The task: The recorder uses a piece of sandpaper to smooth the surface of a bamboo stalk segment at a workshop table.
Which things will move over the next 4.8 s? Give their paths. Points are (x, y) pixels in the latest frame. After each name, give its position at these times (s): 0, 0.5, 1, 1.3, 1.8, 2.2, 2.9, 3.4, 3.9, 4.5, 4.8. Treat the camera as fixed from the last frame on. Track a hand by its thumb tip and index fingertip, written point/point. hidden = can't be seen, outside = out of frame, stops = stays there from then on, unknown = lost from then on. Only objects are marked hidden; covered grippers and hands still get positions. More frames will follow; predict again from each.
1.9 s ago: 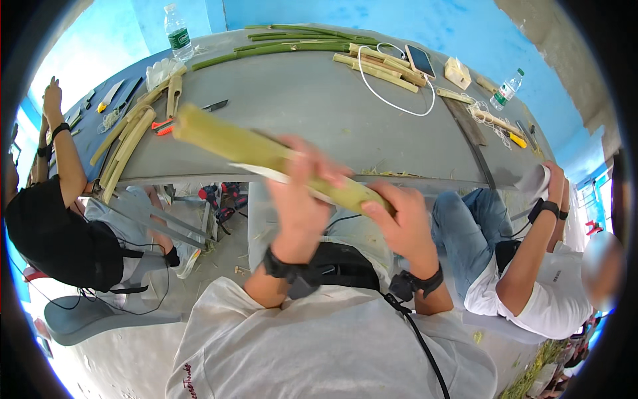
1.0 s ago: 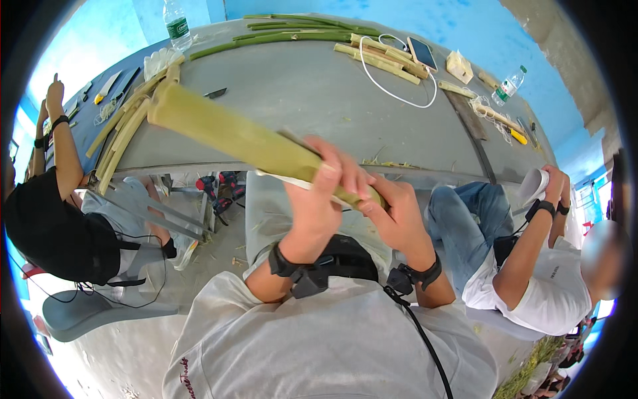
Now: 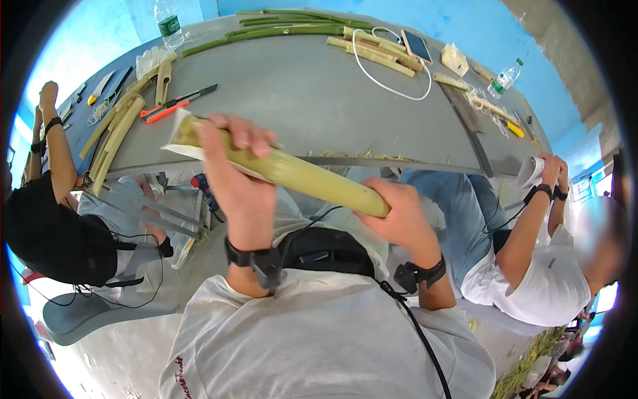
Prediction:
thick pale green bamboo segment: (284, 170) (286, 174) (282, 155) (278, 177) (281, 176) (283, 178) (272, 169) (259, 181) (266, 172) (280, 173) (282, 175)
white-backed sandpaper piece: (189, 150) (184, 154) (237, 146) (173, 161) (197, 163) (185, 157) (240, 172) (196, 181) (195, 164) (199, 167) (199, 170)
left hand: (215, 125)/(237, 127) (211, 133)/(233, 131) (252, 123)/(265, 134) (184, 136)/(207, 136) (216, 143)/(247, 138) (195, 136)/(225, 132) (262, 138)/(283, 145) (212, 146)/(237, 146) (218, 131)/(234, 135) (216, 130)/(241, 133) (220, 137)/(231, 140)
right hand: (355, 207)/(360, 188) (354, 215)/(359, 191) (350, 208)/(354, 184) (356, 212)/(360, 190) (358, 214)/(359, 192) (353, 219)/(357, 197) (350, 223)/(355, 199) (341, 226)/(344, 192) (342, 218)/(349, 188) (356, 218)/(359, 184) (356, 217)/(360, 182)

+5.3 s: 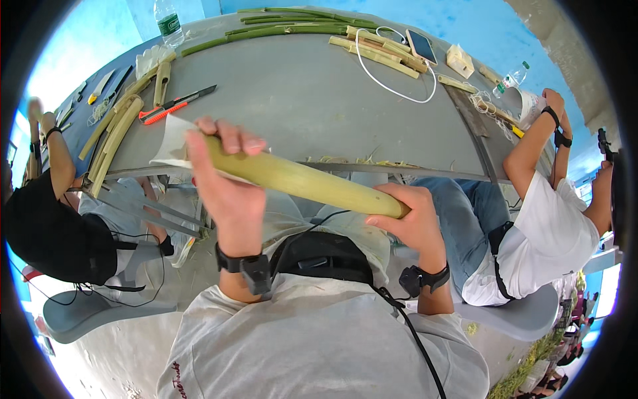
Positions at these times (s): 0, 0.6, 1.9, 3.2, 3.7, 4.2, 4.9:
thick pale green bamboo segment: (292, 179) (261, 158) (263, 151) (252, 151) (257, 149) (256, 153) (278, 179)
white-backed sandpaper piece: (175, 150) (271, 182) (269, 173) (260, 174) (260, 169) (250, 171) (180, 163)
left hand: (202, 135)/(226, 133) (277, 147)/(299, 152) (275, 146)/(298, 148) (260, 148)/(276, 143) (259, 140)/(288, 142) (258, 145)/(270, 140) (190, 142)/(218, 139)
right hand: (363, 221)/(372, 193) (345, 221)/(356, 191) (339, 217)/(350, 188) (353, 213)/(355, 191) (341, 213)/(357, 185) (341, 218)/(349, 185) (352, 218)/(362, 192)

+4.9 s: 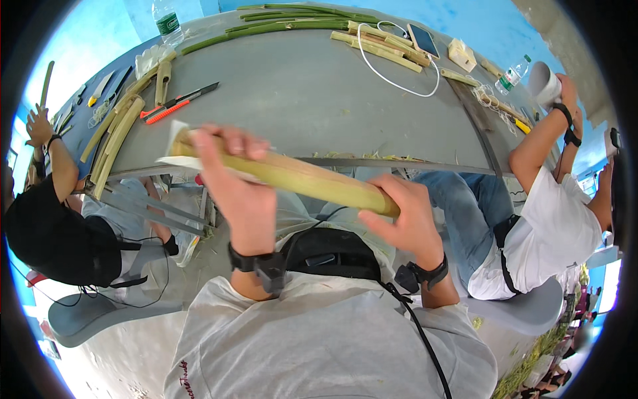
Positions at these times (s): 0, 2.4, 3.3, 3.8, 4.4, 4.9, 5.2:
thick pale green bamboo segment: (287, 175) (263, 156) (270, 149) (269, 155) (289, 174) (270, 113) (313, 116)
white-backed sandpaper piece: (185, 160) (223, 163) (254, 161) (242, 162) (180, 143) (153, 93) (210, 63)
left hand: (196, 138)/(224, 135) (225, 136)/(259, 133) (241, 132)/(270, 134) (237, 137)/(268, 136) (183, 127)/(216, 124) (163, 78)/(196, 77) (219, 60)/(251, 69)
right hand: (361, 214)/(371, 187) (369, 197)/(376, 177) (352, 210)/(358, 180) (352, 210)/(362, 183) (362, 219)/(366, 198) (366, 169)/(365, 138) (401, 180)/(401, 149)

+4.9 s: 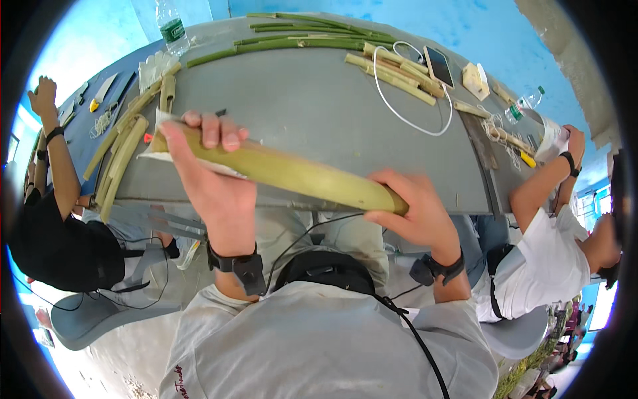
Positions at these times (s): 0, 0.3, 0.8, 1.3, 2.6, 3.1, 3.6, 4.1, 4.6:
thick pale green bamboo segment: (282, 171) (325, 172) (274, 166) (274, 170) (231, 184) (205, 182) (203, 223) (202, 231) (202, 239)
white-backed sandpaper piece: (159, 148) (219, 117) (156, 109) (161, 115) hidden hidden hidden hidden hidden
left hand: (168, 132)/(203, 126) (229, 116)/(263, 122) (148, 116)/(192, 111) (146, 116)/(184, 115) (165, 22)/(179, 75) (136, 18)/(158, 77) (81, 153)/(97, 191) (45, 196)/(99, 252) (56, 188)/(102, 246)
right hand: (371, 220)/(373, 189) (403, 228)/(407, 197) (522, 275)/(519, 280) (474, 300)/(469, 300) (413, 319)/(410, 316) (357, 360)/(357, 363) (349, 354)/(347, 360) (335, 363)/(333, 363) (318, 347)/(316, 343)

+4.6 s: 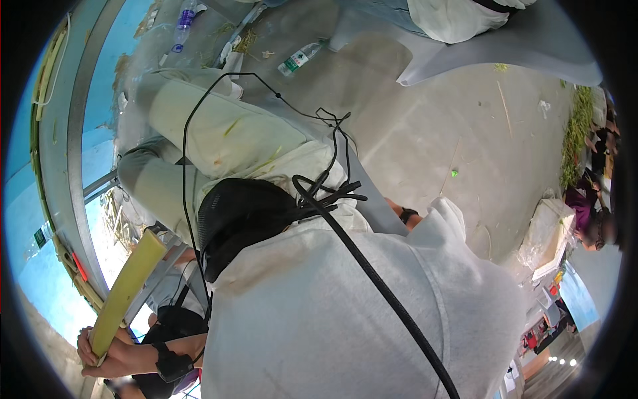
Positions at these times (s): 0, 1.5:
thick pale green bamboo segment: (123, 289) (63, 259)
left hand: (77, 367)/(93, 362) (52, 285)/(50, 272)

